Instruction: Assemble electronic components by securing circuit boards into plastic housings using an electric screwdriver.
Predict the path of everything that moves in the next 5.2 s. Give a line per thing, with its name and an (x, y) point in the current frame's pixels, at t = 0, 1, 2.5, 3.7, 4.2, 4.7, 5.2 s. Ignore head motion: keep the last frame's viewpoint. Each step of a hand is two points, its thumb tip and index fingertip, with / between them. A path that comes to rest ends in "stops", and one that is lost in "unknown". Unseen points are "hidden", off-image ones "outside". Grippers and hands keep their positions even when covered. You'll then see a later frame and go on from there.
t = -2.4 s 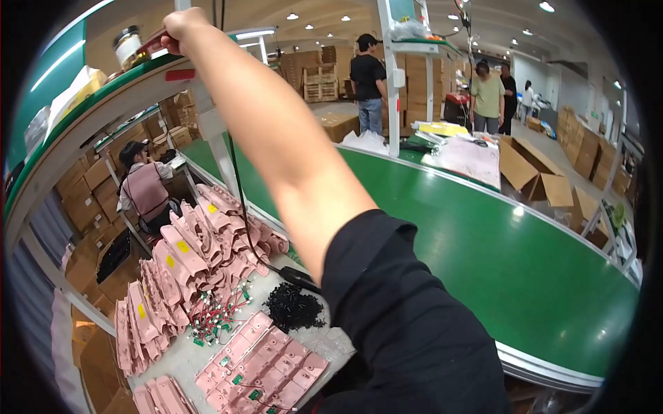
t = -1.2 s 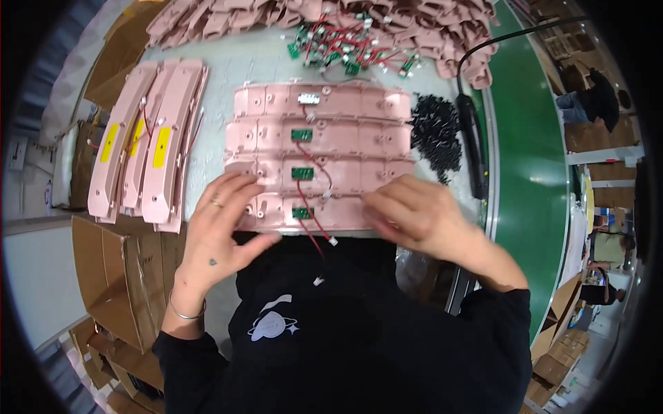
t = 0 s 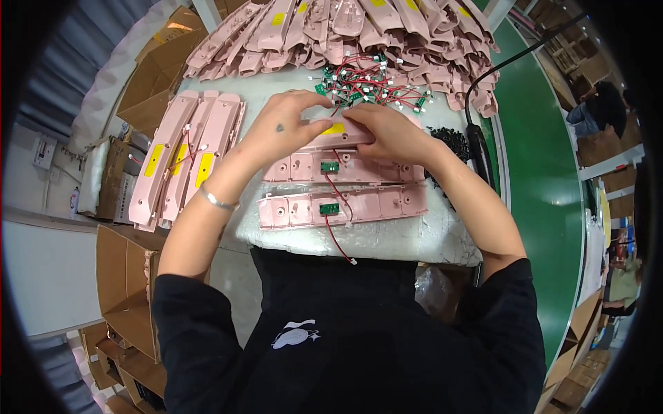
stack of pink housings with yellow labels: (186, 157) (186, 157) (186, 157) (204, 154) (125, 272) (128, 299) (153, 296)
pair of pink housings with circuit boards: (331, 132) (329, 50) (92, 166) hidden hidden hidden hidden
pair of pink housings with circuit boards: (342, 188) (342, 200) (274, 172) hidden hidden hidden hidden
left hand: (329, 117)/(327, 104) (308, 94)/(301, 45) (98, 156)/(101, 150) (185, 168)/(194, 153) (129, 292)/(130, 280) (129, 307)/(132, 305) (149, 300)/(153, 299)
right hand: (362, 148)/(346, 118) (366, 244)/(360, 230) (305, 169)/(252, 140) (223, 101)/(219, 121) (119, 252)/(136, 240) (121, 279)/(134, 284) (148, 284)/(159, 287)

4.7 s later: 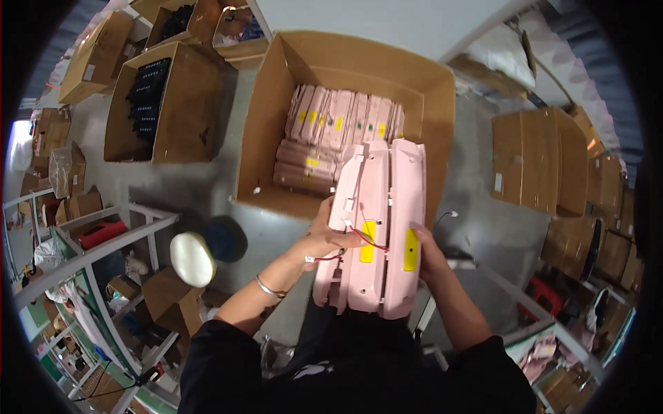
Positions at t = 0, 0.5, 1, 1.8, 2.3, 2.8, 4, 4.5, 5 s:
stack of pink housings with yellow labels: (373, 228) (322, 120) (310, 111) (321, 109) (321, 109) (321, 109) hidden hidden hidden
left hand: (361, 240)/(348, 199) (316, 117)/(313, 109) (302, 97)/(286, 87) (302, 174)/(294, 159) (416, 241)/(423, 230) (451, 370)/(458, 367) (539, 335)/(546, 318) (541, 336)/(539, 330) (541, 355)/(539, 352)
right hand: (411, 226)/(390, 219) (341, 113)/(333, 120) (322, 106)/(343, 105) (330, 205)/(328, 200) (422, 344)/(423, 338) (453, 353)/(461, 343) (447, 393)/(458, 395) stops

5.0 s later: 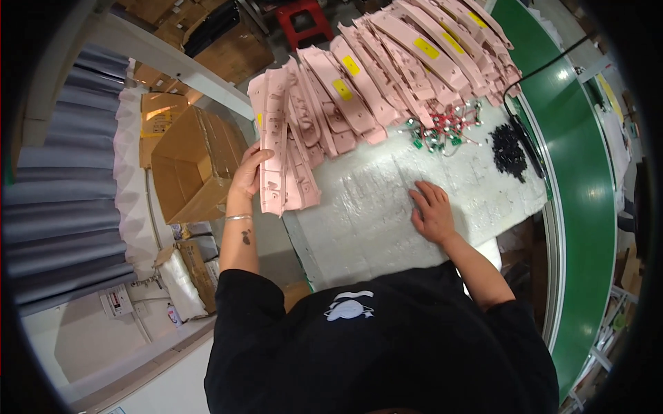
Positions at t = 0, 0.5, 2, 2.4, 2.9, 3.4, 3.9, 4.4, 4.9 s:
pink plastic housing: (273, 140) (419, 209) (489, 203) (493, 194) (451, 223) (457, 227) stops
pink plastic housing: hidden (421, 165) (442, 182) (442, 182) (427, 187) (457, 173) (383, 208) (451, 208) (444, 216)
pink plastic housing: hidden hidden hidden (441, 199) (441, 199) (441, 199) (434, 192) (496, 123) (383, 161)
left hand: (270, 152)/(276, 139) (398, 219)/(406, 198) (453, 207)/(453, 195) (479, 236)/(466, 222) (432, 238)/(425, 225) (450, 226)/(435, 203) (392, 232)/(372, 211) (421, 218)/(425, 200) (401, 208)/(381, 189)
right hand: (417, 211)/(413, 192) (421, 225)/(416, 202) (496, 183)/(494, 166) (491, 224)/(485, 233) (447, 191)/(427, 170) (465, 173)/(466, 172) (451, 177)/(448, 169) (504, 112)/(496, 108) (438, 186)/(431, 178)

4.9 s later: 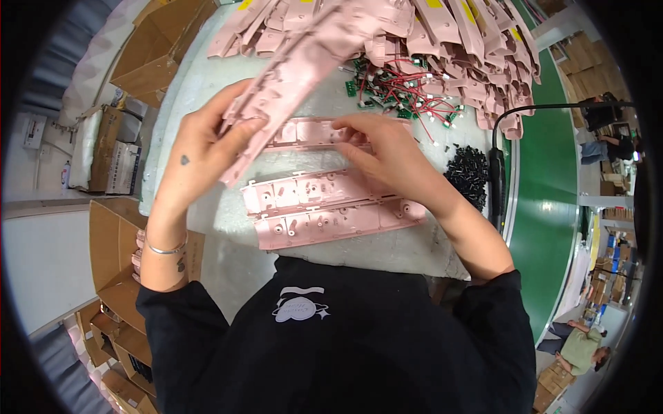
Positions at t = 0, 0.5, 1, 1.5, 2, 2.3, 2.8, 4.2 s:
pink plastic housing: (340, 223) (340, 223) (347, 225) (347, 257) (339, 256) (339, 256) (341, 252) (349, 248)
pink plastic housing: (326, 189) (326, 189) (340, 191) (352, 226) (344, 223) (344, 223) (342, 221) (348, 217)
pink plastic housing: (295, 78) (250, 123) (325, 161) (354, 190) (348, 192) (348, 192) (344, 189) (346, 186)
pink plastic housing: (319, 132) (494, 62) (478, 176) (342, 93) (347, 156) (356, 159) (357, 157) (374, 155)
left hand: (264, 128)/(261, 95) (212, 148)/(217, 122) (326, 221)/(325, 153) (324, 257)/(361, 201) (289, 152)/(288, 115) (299, 159)/(301, 129) (276, 151)/(285, 122) (355, 138)/(356, 130)
right hand: (344, 143)/(342, 132) (493, 136)/(489, 124) (492, 112)/(496, 112) (376, 106)/(373, 100) (388, 141)/(373, 130) (433, 135)/(414, 127) (429, 178)/(429, 152) (490, 194)/(503, 179)

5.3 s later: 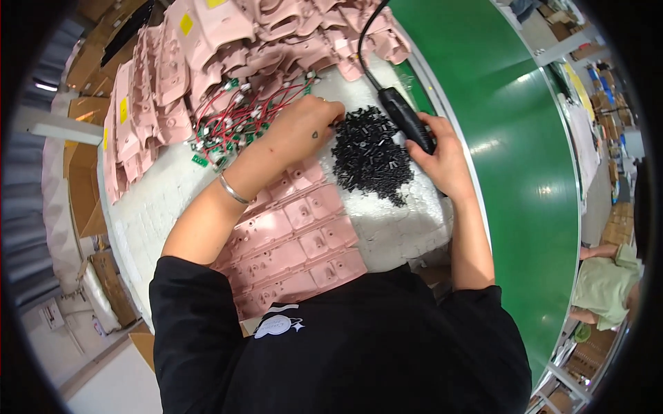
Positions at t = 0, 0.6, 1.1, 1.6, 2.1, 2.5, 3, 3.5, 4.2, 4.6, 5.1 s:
black electric screwdriver: (412, 129) (420, 130) (420, 129) (410, 124) (422, 127) (420, 125) (420, 128) (410, 120) (423, 116) stops
left hand: (328, 130)/(333, 119) (236, 240)/(235, 227) (239, 239)/(242, 227) (339, 123)/(338, 114) (280, 165)/(277, 150) (258, 273)/(253, 267) (256, 262)/(252, 254) (333, 132)/(341, 126) (234, 236)/(235, 222) (269, 305)/(266, 295) (272, 301)/(269, 292)
right hand: (410, 142)/(419, 116) (415, 136)/(422, 112) (415, 138)/(422, 114) (410, 142)/(419, 115) (418, 136)/(425, 111) (416, 132)/(422, 110) (418, 139)/(425, 114) (411, 139)/(420, 112) (417, 124)/(424, 102) stops

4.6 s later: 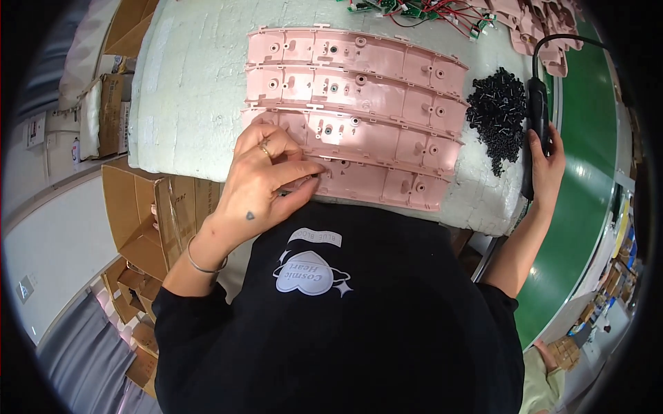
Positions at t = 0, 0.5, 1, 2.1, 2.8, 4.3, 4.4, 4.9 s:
black electric screwdriver: (538, 129) (540, 127) (538, 128) (590, 192) (595, 226) (614, 265) (615, 265) (605, 245)
left hand: (307, 182)/(316, 168) (311, 181)/(318, 167) (313, 181)/(320, 165) (326, 178)/(342, 129) (441, 147)/(467, 117) (537, 155)/(542, 147) (536, 154)/(540, 145) (498, 112)/(520, 96)
right hand: (531, 129)/(542, 119) (533, 126)/(543, 119) (533, 127)/(544, 118) (580, 189)/(594, 152) (597, 208)/(605, 196) unknown

